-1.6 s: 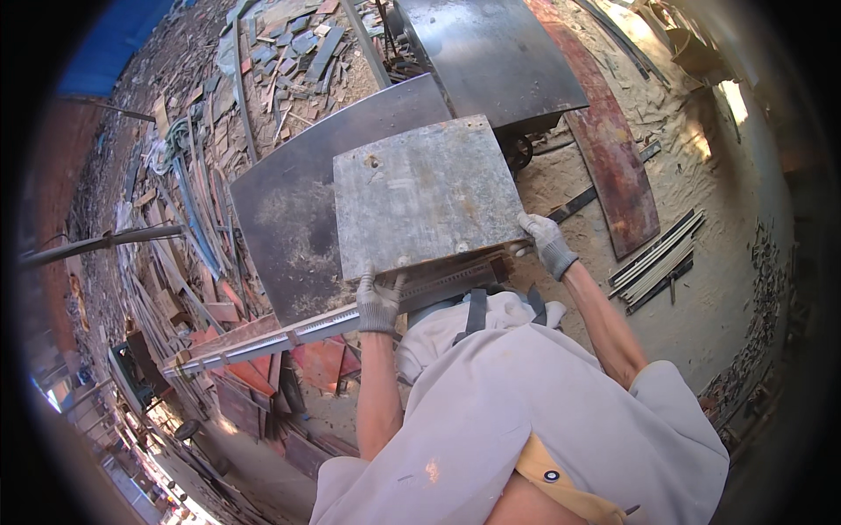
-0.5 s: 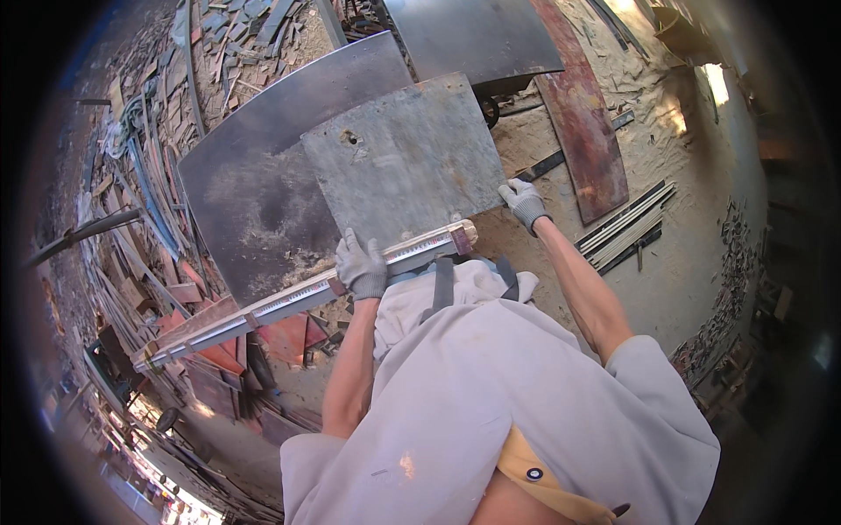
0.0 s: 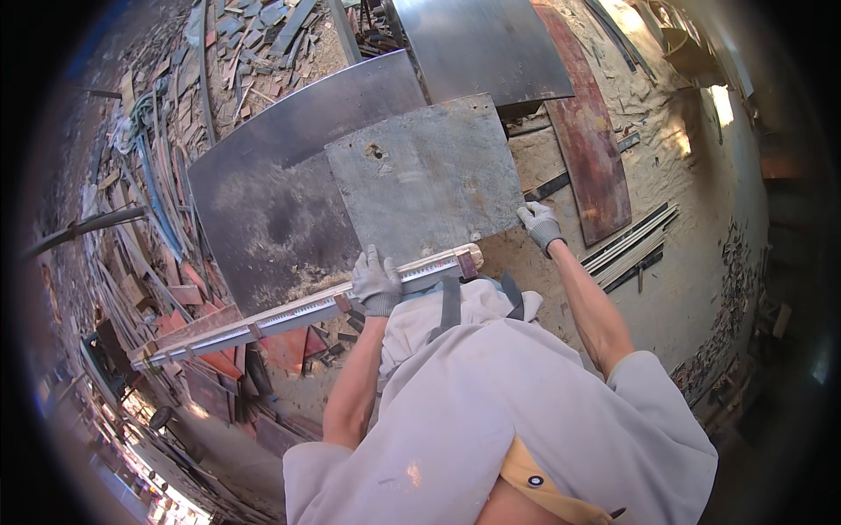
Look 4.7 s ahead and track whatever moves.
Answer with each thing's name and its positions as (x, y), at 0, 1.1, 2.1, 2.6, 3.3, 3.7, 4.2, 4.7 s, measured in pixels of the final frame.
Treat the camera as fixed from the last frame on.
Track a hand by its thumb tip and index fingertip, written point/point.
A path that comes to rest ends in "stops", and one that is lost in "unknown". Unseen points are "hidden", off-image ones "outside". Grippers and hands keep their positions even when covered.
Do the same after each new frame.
gray plywood board with a hole: (426, 181) (410, 83) (420, 88) (409, 65) outside outside outside (369, 108)
plain gray plywood piece: hidden hidden hidden hidden hidden hidden (453, 9) (510, 116)
sliding metal saw table with ruler fence: (300, 203) (277, 114) (288, 110) (281, 97) (268, 29) (262, 12) (271, 20) (300, 127)
left hand: (390, 261)/(370, 246) (360, 163)/(351, 150) (370, 169)/(361, 156) (358, 147)/(350, 133) (324, 51)/(323, 50) (316, 28)/(315, 30) (319, 41)/(317, 40) (426, 129)/(431, 113)
right hand: (519, 208)/(519, 208) (501, 137)/(516, 109) (510, 128)/(521, 131) (497, 117)/(510, 99) (461, 35)/(474, 26) (449, 14)/(465, 4) (502, 40)/(502, 39) (586, 153)/(581, 143)

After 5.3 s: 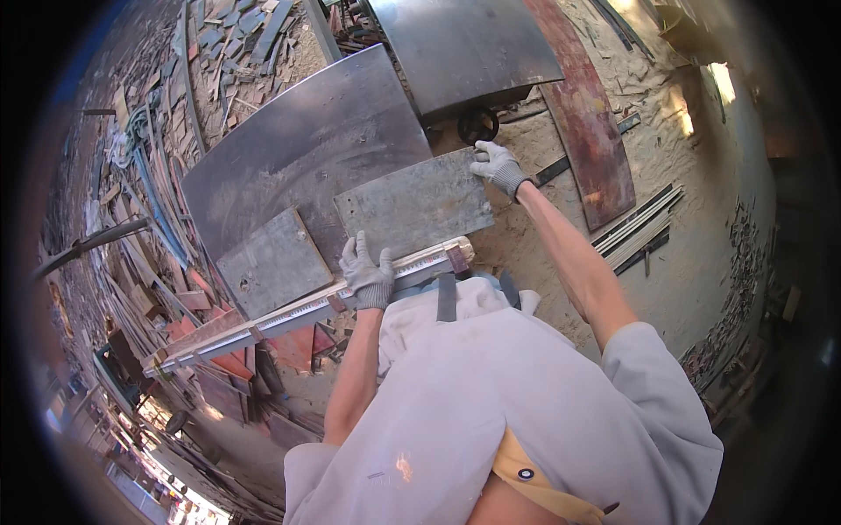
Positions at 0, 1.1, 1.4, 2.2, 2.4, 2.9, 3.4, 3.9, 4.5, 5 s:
plain gray plywood piece: (414, 207) (355, 71) (336, 32) outside (371, 31) (383, 149) (416, 177) (389, 116) (342, 15) outside
sliding metal saw table with ruler fence: (313, 177) (265, 69) (256, 33) outside outside (300, 124) (301, 160) (277, 105) (255, 18) (261, 2)
narrow gray plywood strip: hidden hidden hidden (555, 127) (759, 301) hidden hidden hidden hidden hidden
left hand: (388, 252)/(360, 232) (309, 115)/(301, 109) (291, 72)/(284, 68) (313, 33)/(304, 30) (340, 86)/(320, 74) (349, 198)/(344, 186) (387, 222)/(379, 213) (356, 162)/(351, 153) (305, 43)/(305, 43) (307, 16)/(308, 19)
right hand: (471, 167)/(472, 146) (440, 72)/(428, 64) (421, 37)/(405, 25) (581, 138)/(574, 143) (745, 305)/(738, 299) (465, 150)/(472, 137) (474, 184)/(473, 167) (459, 132)/(455, 119) (411, 21)/(403, 13) (460, 39)/(455, 46)

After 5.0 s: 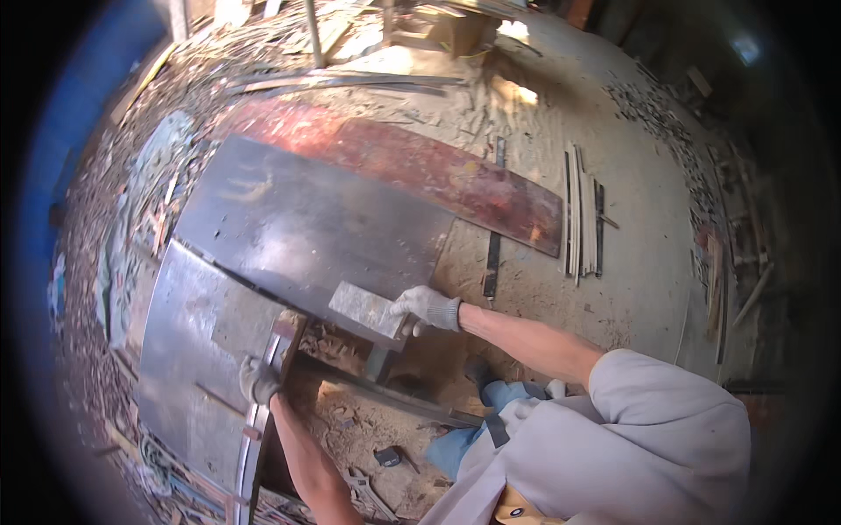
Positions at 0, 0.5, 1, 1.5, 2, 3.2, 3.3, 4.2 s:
plain gray plywood piece: (246, 322) (354, 373) (448, 424) (459, 407) (403, 387) (305, 333) (290, 325) (363, 374)
sliding metal saw table with ruler fence: (197, 361) (293, 358) (369, 477) (371, 477) (318, 459) (229, 403) (217, 392) (284, 433)
left hand: (250, 359)/(251, 356) (374, 408)/(367, 405) (465, 456)/(453, 454) (478, 442)/(467, 440) (422, 426)/(412, 423) (313, 374)/(319, 379) (298, 365)/(304, 371) (380, 402)/(361, 405)
right hand: (394, 311)/(394, 315) (634, 218)/(629, 218) (477, 402)/(458, 384) (493, 386)/(477, 367) (456, 363)/(435, 355) (359, 309)/(343, 304) (346, 302)/(329, 297) (390, 372)/(388, 354)

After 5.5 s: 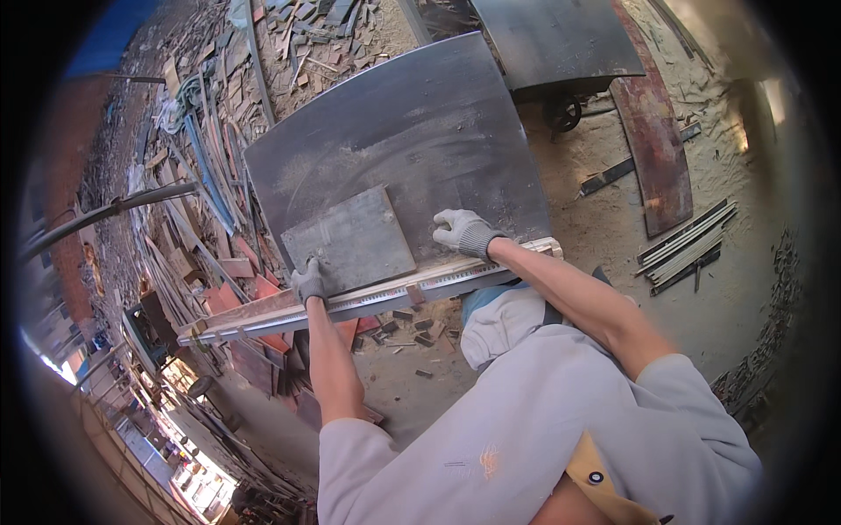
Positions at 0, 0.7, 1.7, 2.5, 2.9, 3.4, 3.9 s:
gray plywood board with a hole: (350, 241) (524, 136) outside outside (463, 22) (513, 113) (539, 107)
sliding metal saw table with ruler fence: (394, 164) (394, 164) outside outside outside (383, 103) (390, 108)
left hand: (317, 259)/(301, 269) (461, 210)/(427, 195) (377, 25)/(372, 24) outside (429, 62)/(420, 59) (454, 174)/(445, 164) (475, 187)/(470, 175)
right hand: (437, 234)/(439, 219) (575, 181)/(574, 166) (511, 9)/outside (571, 35)/(568, 43) (770, 283)/(766, 283) (550, 154)/(549, 134) (574, 165)/(573, 147)

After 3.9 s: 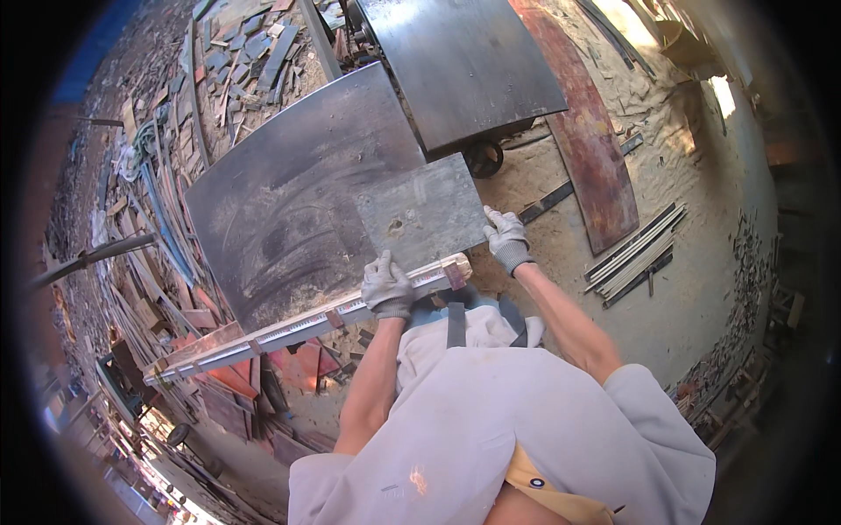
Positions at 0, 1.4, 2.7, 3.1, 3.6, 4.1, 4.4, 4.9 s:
gray plywood board with a hole: (422, 213) (337, 26) (425, 202) (442, 191) (421, 131) (386, 56) (368, 27) (357, 42)
sliding metal saw table with ruler fence: (310, 197) (268, 36) (297, 196) (306, 189) (288, 135) (271, 74) (266, 53) (265, 73)
left hand: (392, 265)/(387, 254) (310, 54)/(310, 53) (410, 248)/(401, 237) (428, 242)/(421, 235) (402, 176)/(398, 173) (365, 83)/(363, 88) (347, 46)/(346, 57) (356, 71)/(354, 80)
right hand: (491, 229)/(490, 210) (398, 37)/(409, 34) (469, 232)/(471, 201) (487, 217)/(490, 189) (474, 167)/(473, 135) (439, 86)/(436, 61) (420, 51)/(419, 31) (419, 62)/(429, 61)

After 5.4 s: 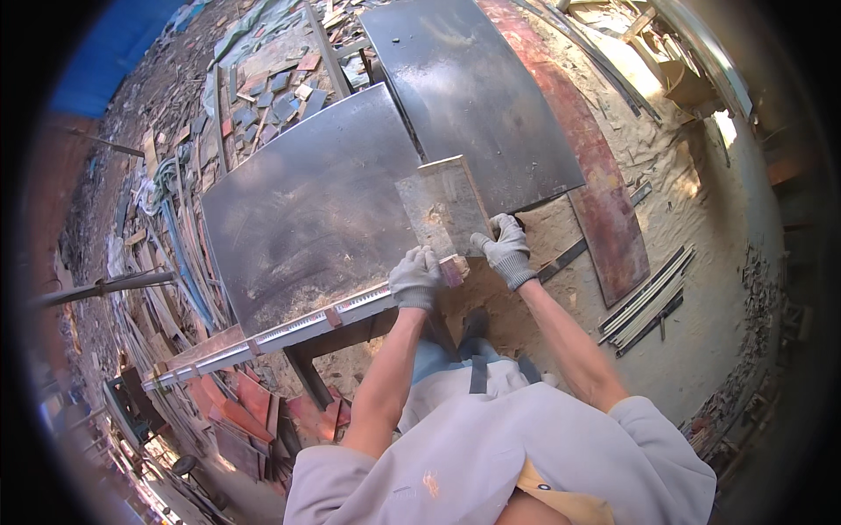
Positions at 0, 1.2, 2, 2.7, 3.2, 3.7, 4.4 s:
sliding metal saw table with ruler fence: (315, 210) (373, 310) (358, 313) stops
long red plywood board: (591, 164) (591, 164) (591, 164) (591, 164) (591, 164) (591, 164) (637, 205)
left hand: (428, 252)/(425, 251) (499, 409)/(490, 397) (498, 521)/(497, 518) (477, 499)/(475, 498) (507, 485)/(504, 485) (635, 371)/(631, 369) (658, 329)/(653, 325)
right hand: (472, 235)/(487, 230) (701, 470)/(701, 460) (604, 458)/(604, 455) (593, 462)/(588, 460) (628, 424)/(627, 426) (652, 333)/(649, 337) (653, 296)/(647, 299)

